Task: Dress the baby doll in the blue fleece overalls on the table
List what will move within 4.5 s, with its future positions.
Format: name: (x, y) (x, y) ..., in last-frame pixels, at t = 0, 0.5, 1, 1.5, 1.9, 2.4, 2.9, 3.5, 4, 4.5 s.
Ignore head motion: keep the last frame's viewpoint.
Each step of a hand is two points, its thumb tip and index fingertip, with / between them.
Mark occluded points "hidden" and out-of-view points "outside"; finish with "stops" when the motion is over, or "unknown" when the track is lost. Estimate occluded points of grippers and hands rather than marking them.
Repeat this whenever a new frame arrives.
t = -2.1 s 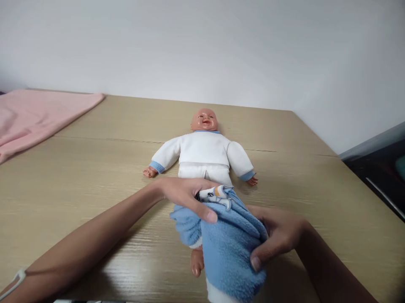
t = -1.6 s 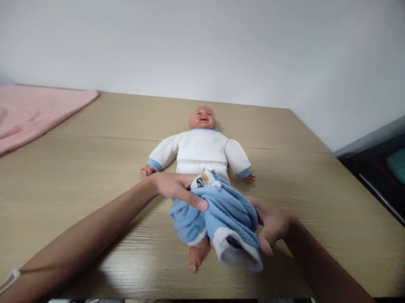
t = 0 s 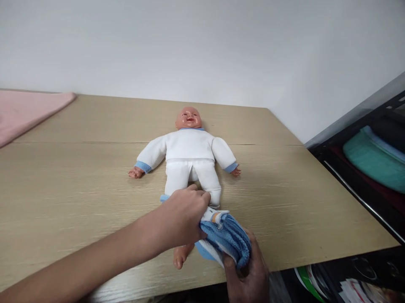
blue fleece overalls: (225, 234) (223, 228) (218, 213) (213, 207) (212, 211) (208, 206) (208, 200) (199, 196) (198, 193) (191, 189)
left hand: (200, 229)/(204, 213) (206, 224)/(207, 206) (213, 219)/(215, 193) (206, 211)/(208, 207) (200, 227)/(203, 206) (202, 223)/(220, 204) (217, 206)/(214, 195) (178, 209)/(170, 201) (172, 183)/(176, 180) (174, 169)/(170, 164)
right hand: (228, 245)/(231, 226) (226, 242)/(223, 220) (215, 225)/(233, 207) (223, 213)/(223, 206) (224, 222)/(220, 205) (225, 221)/(225, 206) (237, 204)/(228, 195) (214, 169)/(215, 169) (211, 166)/(214, 166) (203, 160)/(205, 162)

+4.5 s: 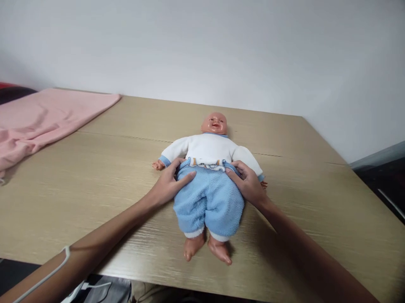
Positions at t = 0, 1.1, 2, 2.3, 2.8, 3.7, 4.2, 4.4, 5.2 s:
blue fleece overalls: (209, 194) (213, 183) (213, 177) (215, 176) (212, 181) stops
baby doll: (211, 157) (213, 160) (214, 157) (215, 156) (213, 159) (212, 161) (212, 161) (212, 161) (217, 166)
left hand: (195, 171)/(191, 166) (191, 153)/(194, 156) (189, 164)/(194, 159) (193, 161)/(195, 162) (187, 157)/(189, 158) (186, 152)/(184, 154) (189, 150)/(187, 154) (185, 146)/(184, 151) (184, 150)/(184, 151)
right hand: (224, 167)/(226, 169) (236, 157)/(232, 154) (239, 164)/(233, 166) (238, 161)/(230, 167) (243, 158)/(229, 159) (238, 163)/(243, 167) (239, 155)/(243, 158) (242, 158)/(247, 153) (177, 146)/(176, 146)

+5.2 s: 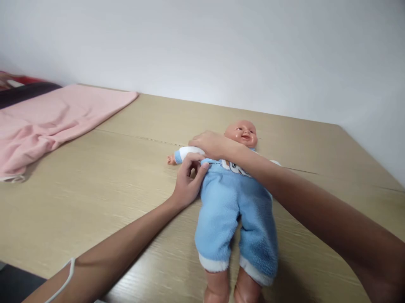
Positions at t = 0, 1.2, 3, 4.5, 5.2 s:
blue fleece overalls: (237, 206) (235, 204) (235, 204) (236, 205) (230, 203)
left hand: (207, 162)/(205, 163) (202, 146)/(197, 151) (218, 146)/(214, 145) unknown
right hand: (194, 154)/(193, 153) (220, 152)/(224, 154) (242, 152)/(244, 148) (268, 162)/(267, 159) (297, 192)/(302, 175)

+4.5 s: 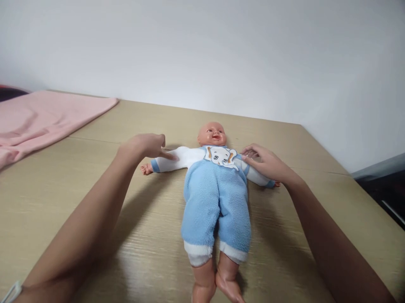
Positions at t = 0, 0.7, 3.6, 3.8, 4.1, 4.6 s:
right hand: (241, 157)/(241, 155) (266, 181)/(270, 167) unknown

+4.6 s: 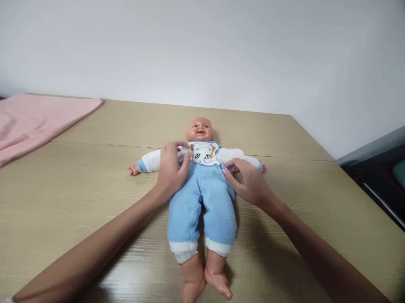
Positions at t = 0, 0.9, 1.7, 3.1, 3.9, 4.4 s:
left hand: (188, 152)/(187, 149) (177, 165)/(175, 169) (179, 165)/(179, 172) (183, 175)/(168, 169) (179, 157)/(176, 159) (230, 164)/(230, 148)
right hand: (224, 169)/(227, 172) (226, 162)/(229, 166) (226, 163)/(228, 166) (226, 163)/(228, 167) (244, 172)/(248, 159) (240, 167)/(246, 153)

